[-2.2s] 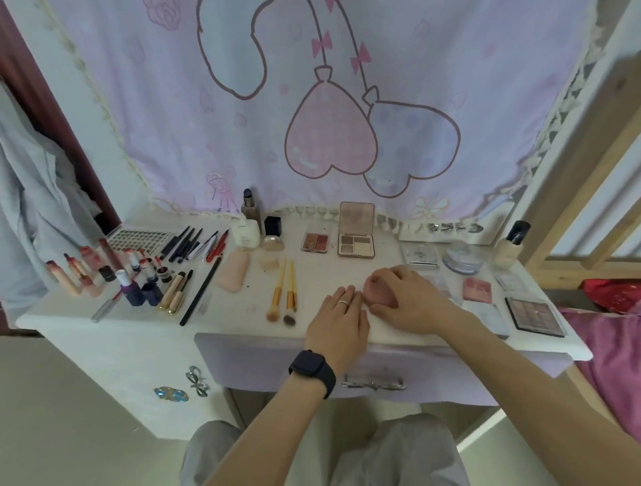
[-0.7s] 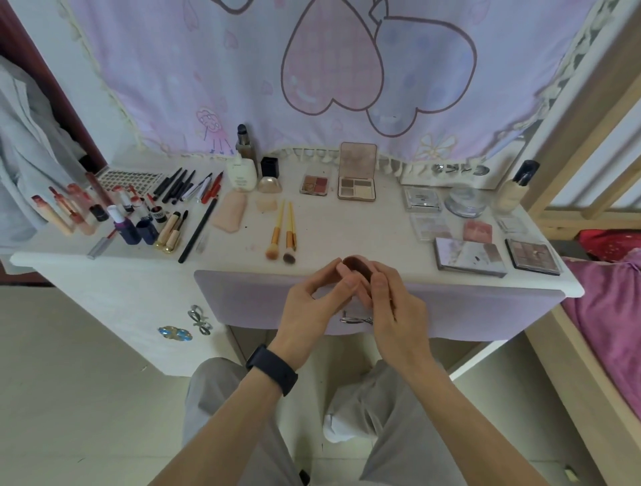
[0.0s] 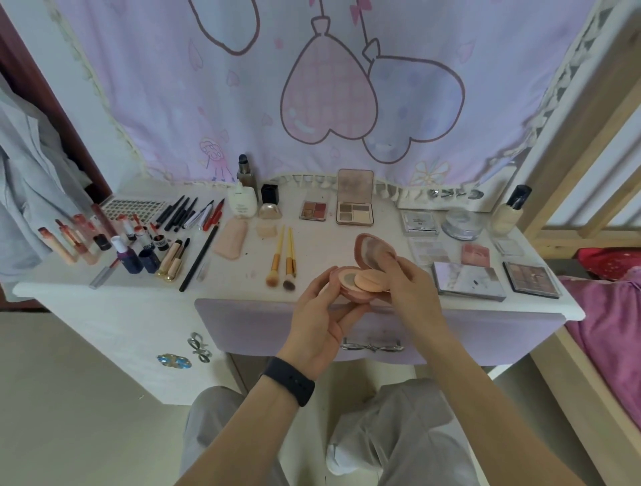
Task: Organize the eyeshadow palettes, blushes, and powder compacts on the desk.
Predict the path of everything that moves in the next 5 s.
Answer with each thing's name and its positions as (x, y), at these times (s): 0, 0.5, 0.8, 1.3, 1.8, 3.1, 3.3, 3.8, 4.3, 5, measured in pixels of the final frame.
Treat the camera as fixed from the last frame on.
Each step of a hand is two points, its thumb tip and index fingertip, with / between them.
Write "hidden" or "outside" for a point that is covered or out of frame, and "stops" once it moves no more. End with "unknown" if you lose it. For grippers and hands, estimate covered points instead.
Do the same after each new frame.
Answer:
round pink powder compact: (363, 277) (362, 263) (363, 259) (363, 255) (353, 241) (303, 234) (303, 235) (304, 233) (312, 229) (312, 229)
left hand: (338, 279)/(344, 272) (339, 276)/(339, 263) (347, 272)/(342, 258) (348, 270)/(343, 255) (339, 257)/(333, 245) (290, 269)/(281, 245) (288, 271)/(279, 247) (277, 269)/(272, 248) (329, 265)/(328, 238) (394, 267)/(388, 242)
right hand: (384, 253)/(368, 266) (388, 250)/(401, 243) (372, 262)/(370, 258) (361, 255)/(362, 257) (361, 250)/(365, 255) (311, 244)/(320, 250) (310, 242)/(323, 242) (316, 244)/(325, 236) (365, 293)/(363, 281) (398, 224)/(430, 216)

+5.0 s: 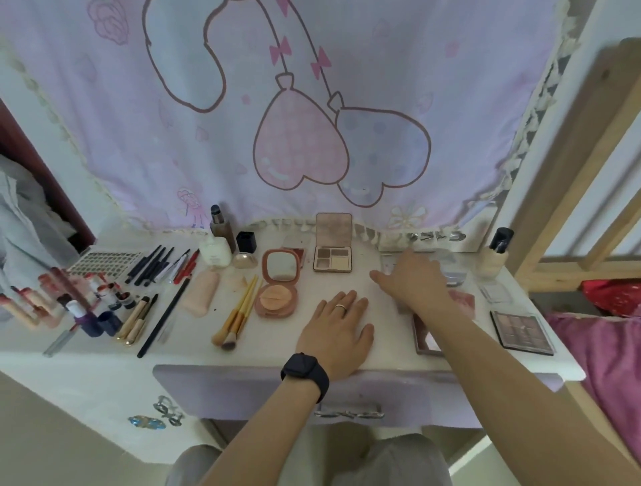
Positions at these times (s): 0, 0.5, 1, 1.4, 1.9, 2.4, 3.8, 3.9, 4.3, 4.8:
white square powder compact: (391, 265) (377, 274) (323, 307) (331, 316) (330, 315) (334, 316) (337, 316) (329, 307) (345, 301) (335, 305)
left hand: (368, 323)/(364, 293) (349, 300)/(348, 285) (329, 306)/(327, 286) (329, 317)/(333, 288) (332, 308)/(333, 290) (336, 316)/(344, 304) (337, 311)/(345, 312) (321, 296)/(337, 302) (314, 278)/(339, 302) (318, 292)/(339, 298)
right hand: (375, 272)/(410, 261) (368, 282)/(384, 272) (328, 325)/(328, 306) (335, 326)/(336, 301) (331, 324)/(335, 295) (329, 326)/(335, 306) (334, 327)/(346, 314) (344, 316)/(349, 299) (363, 302)/(360, 304) (346, 311)/(358, 323)

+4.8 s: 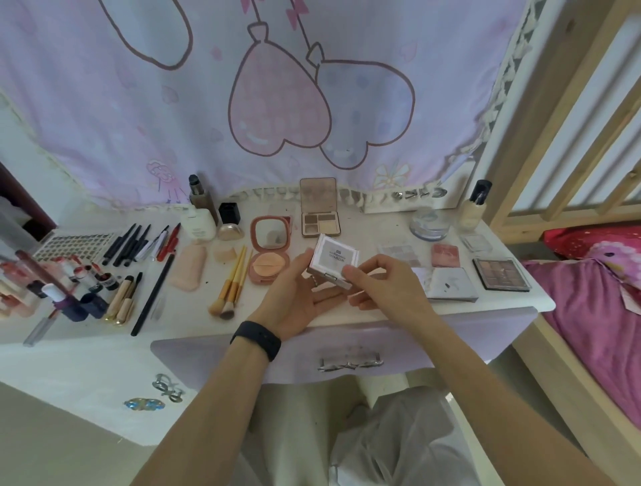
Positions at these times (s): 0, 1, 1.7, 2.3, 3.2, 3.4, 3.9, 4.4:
white square powder compact: (334, 262) (346, 261) (350, 268) (340, 255) (338, 256) (343, 257) (345, 264) (346, 263)
left hand: (316, 250)/(334, 257) (343, 243)/(356, 260) (346, 238)/(361, 254) (340, 235)/(354, 252) (338, 258)/(339, 243) (346, 262)/(341, 236) (348, 272)/(345, 242) (349, 268)/(342, 238)
right hand: (345, 266)/(356, 277) (342, 283)/(340, 227) (342, 258)/(340, 229) (345, 246)/(330, 234) (342, 254)/(337, 228) (348, 251)/(334, 238) (345, 260)/(328, 249) (345, 261)/(326, 253)

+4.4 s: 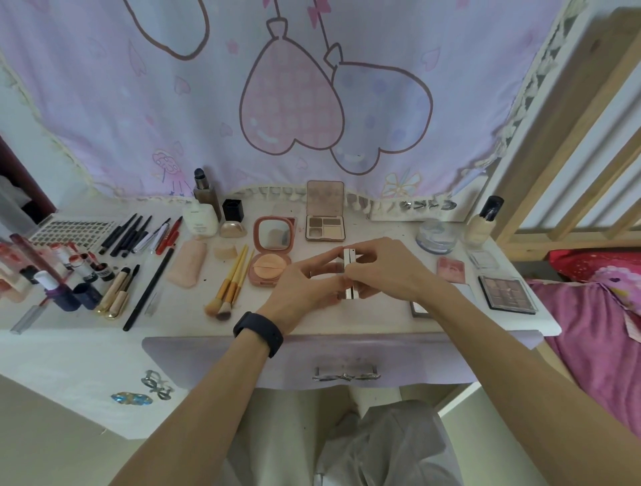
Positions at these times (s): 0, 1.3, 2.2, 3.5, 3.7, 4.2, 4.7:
white square powder compact: (351, 273) (332, 251) (327, 263) (324, 253) (324, 254) (330, 271) (341, 279)
left hand: (353, 278)/(348, 246) (312, 259)/(341, 260) (321, 292)/(313, 292) (311, 278)/(305, 263) (314, 278)/(305, 264) (311, 289)/(291, 278) (310, 275)/(308, 277)
right hand: (349, 271)/(330, 260) (350, 206)/(351, 222) (346, 245)/(349, 264) (338, 272)/(342, 257) (338, 278)/(336, 279) (329, 258)/(352, 228) (347, 279)/(360, 277)

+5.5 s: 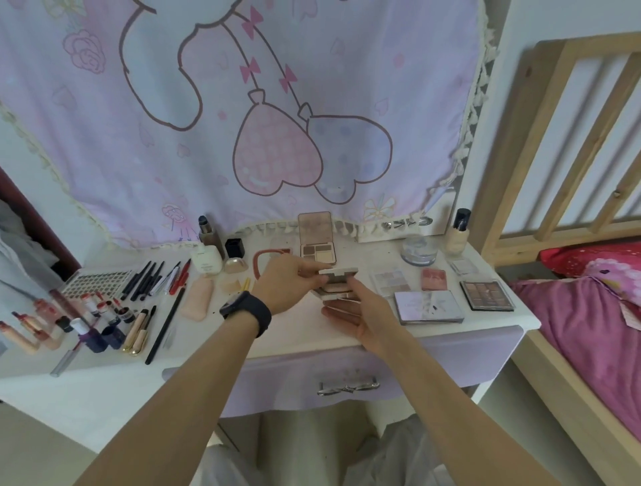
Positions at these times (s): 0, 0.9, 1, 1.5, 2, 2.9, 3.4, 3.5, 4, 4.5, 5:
white square powder compact: (337, 282) (327, 277) (326, 277) (321, 282) (312, 280) (314, 278) (318, 276) (320, 276) (323, 265) stops
clear nine-pan eyeshadow palette: (389, 283) (389, 283) (389, 283) (389, 283) (389, 283) (389, 283) (389, 283) (389, 283) (389, 283) (390, 280) (365, 265)
left hand: (326, 275)/(330, 265) (309, 263)/(309, 246) (312, 269)/(313, 250) (316, 301)/(310, 295) (309, 297)/(302, 301) (306, 295)/(299, 295) (313, 290)/(308, 281) (313, 292)/(306, 281) (377, 294)/(377, 267) (397, 292)/(388, 258) (371, 278)/(360, 247)
right hand: (343, 279)/(331, 289) (334, 290)/(334, 272) (334, 291)/(333, 275) (332, 297)/(332, 282) (327, 299)/(329, 288) (330, 301)/(326, 287) (336, 302)/(325, 291) (336, 302)/(327, 285) (421, 304)/(424, 291) (421, 307)/(433, 290) (388, 283)/(392, 268)

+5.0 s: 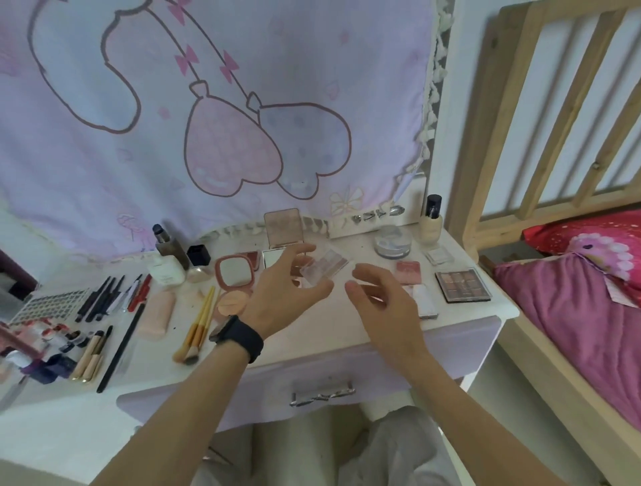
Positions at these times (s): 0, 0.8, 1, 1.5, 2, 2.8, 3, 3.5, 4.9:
clear nine-pan eyeshadow palette: (324, 267) (310, 284) (305, 290) (298, 288) (297, 289) (330, 278) (327, 283) (323, 286) (330, 287)
left hand: (332, 280)/(318, 247) (297, 285)/(304, 279) (286, 276)/(300, 282) (255, 250)/(282, 262) (251, 238)/(281, 258) (294, 276)/(299, 268) (311, 292)/(310, 277) (304, 300)/(285, 277) (313, 298)/(303, 275)
right hand: (349, 285)/(354, 268) (308, 286)/(297, 285) (309, 290)/(303, 276) (309, 293)/(302, 281) (308, 294)/(301, 283) (338, 279)/(340, 275) (335, 284)/(343, 279) (308, 296)/(338, 262) (386, 293)/(393, 276)

